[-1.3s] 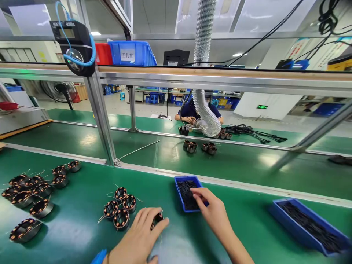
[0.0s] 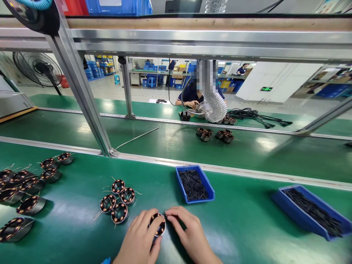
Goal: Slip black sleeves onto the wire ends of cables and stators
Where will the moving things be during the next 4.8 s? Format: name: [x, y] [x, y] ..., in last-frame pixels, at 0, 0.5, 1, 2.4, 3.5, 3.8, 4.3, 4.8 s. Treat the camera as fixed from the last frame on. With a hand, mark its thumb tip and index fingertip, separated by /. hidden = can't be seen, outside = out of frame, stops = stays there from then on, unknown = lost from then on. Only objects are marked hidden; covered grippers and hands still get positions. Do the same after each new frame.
copper-wound ring stator: [157, 224] [159, 218] [156, 188] stops
copper-wound ring stator: [119, 213] [119, 213] [125, 223] [159, 245] [158, 233] [158, 203] stops
copper-wound ring stator: [128, 196] [128, 196] [128, 196] [128, 196] [128, 196] [126, 198] [139, 243] [149, 247]
left hand: [155, 234]/[165, 220] [161, 223]/[164, 208] [122, 236]/[129, 227] [150, 254]/[162, 261] [160, 245]/[163, 240] [153, 215]/[151, 199] [127, 254]/[141, 255] [145, 258]/[152, 258]
right hand: [170, 215]/[165, 217] [174, 225]/[167, 219] [171, 221]/[168, 216] [170, 223]/[160, 219] [181, 241]/[170, 232] [185, 182]/[181, 180] [188, 177]/[187, 179] [165, 227]/[163, 234]

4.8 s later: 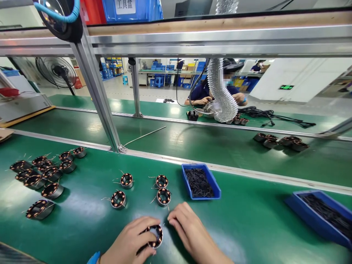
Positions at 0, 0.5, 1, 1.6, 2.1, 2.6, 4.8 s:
copper-wound ring stator: [154, 235] [154, 235] [152, 228] [142, 190] stops
copper-wound ring stator: [118, 199] [118, 199] [118, 199] [120, 219] [150, 237] [150, 237] [142, 207]
copper-wound ring stator: [127, 180] [127, 180] [127, 180] [127, 180] [127, 180] [127, 180] [121, 200]
left hand: [151, 244]/[157, 245] [151, 246]/[157, 245] [149, 233]/[155, 232] [120, 223]/[126, 220] [151, 244]/[153, 241] [151, 244]/[153, 241] [117, 209]/[121, 208]
right hand: [170, 218]/[168, 225] [167, 220]/[165, 227] [169, 229]/[160, 227] [167, 233]/[163, 233] [166, 225]/[162, 229] [166, 226]/[161, 230] unknown

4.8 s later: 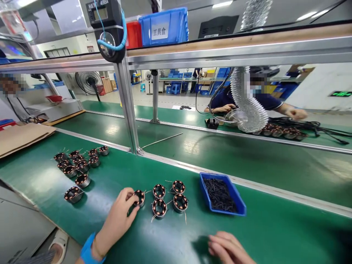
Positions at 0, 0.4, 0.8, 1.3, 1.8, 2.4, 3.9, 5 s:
copper-wound ring stator: [159, 208] [159, 208] [159, 208] [159, 208] [159, 208] [159, 208] [153, 230] [157, 239]
copper-wound ring stator: [139, 198] [159, 252] [160, 251] [160, 250] [161, 252] [134, 194] [133, 190] [133, 190]
left hand: [136, 205]/[139, 205] [152, 258]/[159, 258] [156, 254]/[160, 259] [156, 254]/[160, 260] [155, 255]/[162, 258] [132, 202]/[136, 194] [150, 238]/[155, 237] [154, 245]/[160, 242]

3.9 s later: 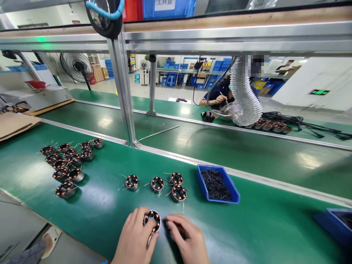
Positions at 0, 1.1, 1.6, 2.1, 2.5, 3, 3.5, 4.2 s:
copper-wound ring stator: [152, 221] [155, 229] [157, 217] [153, 207] stops
copper-wound ring stator: [76, 175] [76, 175] [76, 175] [64, 181] [97, 192] [143, 235] [164, 243] [165, 242]
copper-wound ring stator: [66, 190] [66, 190] [66, 190] [78, 198] [89, 204] [118, 236] stops
left hand: [150, 229]/[155, 228] [154, 235]/[160, 232] [159, 226]/[159, 223] [79, 184]/[69, 176] [98, 196]/[98, 193] [154, 246]/[148, 239] [174, 250]/[165, 253] [175, 250]/[166, 250]
right hand: [170, 220]/[164, 221] [165, 226]/[160, 227] unknown

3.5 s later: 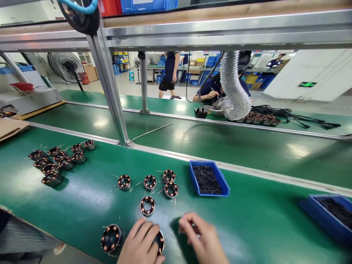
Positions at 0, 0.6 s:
right hand: [181, 218]/[180, 228] [172, 234]/[172, 242]

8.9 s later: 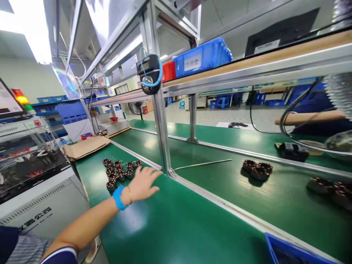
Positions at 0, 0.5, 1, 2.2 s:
copper-wound ring stator: hidden [137, 166] [150, 188] [171, 235]
copper-wound ring stator: hidden hidden [126, 196] [146, 236]
left hand: [157, 191]/[162, 174] [138, 171]/[138, 165] [149, 194]/[154, 182] outside

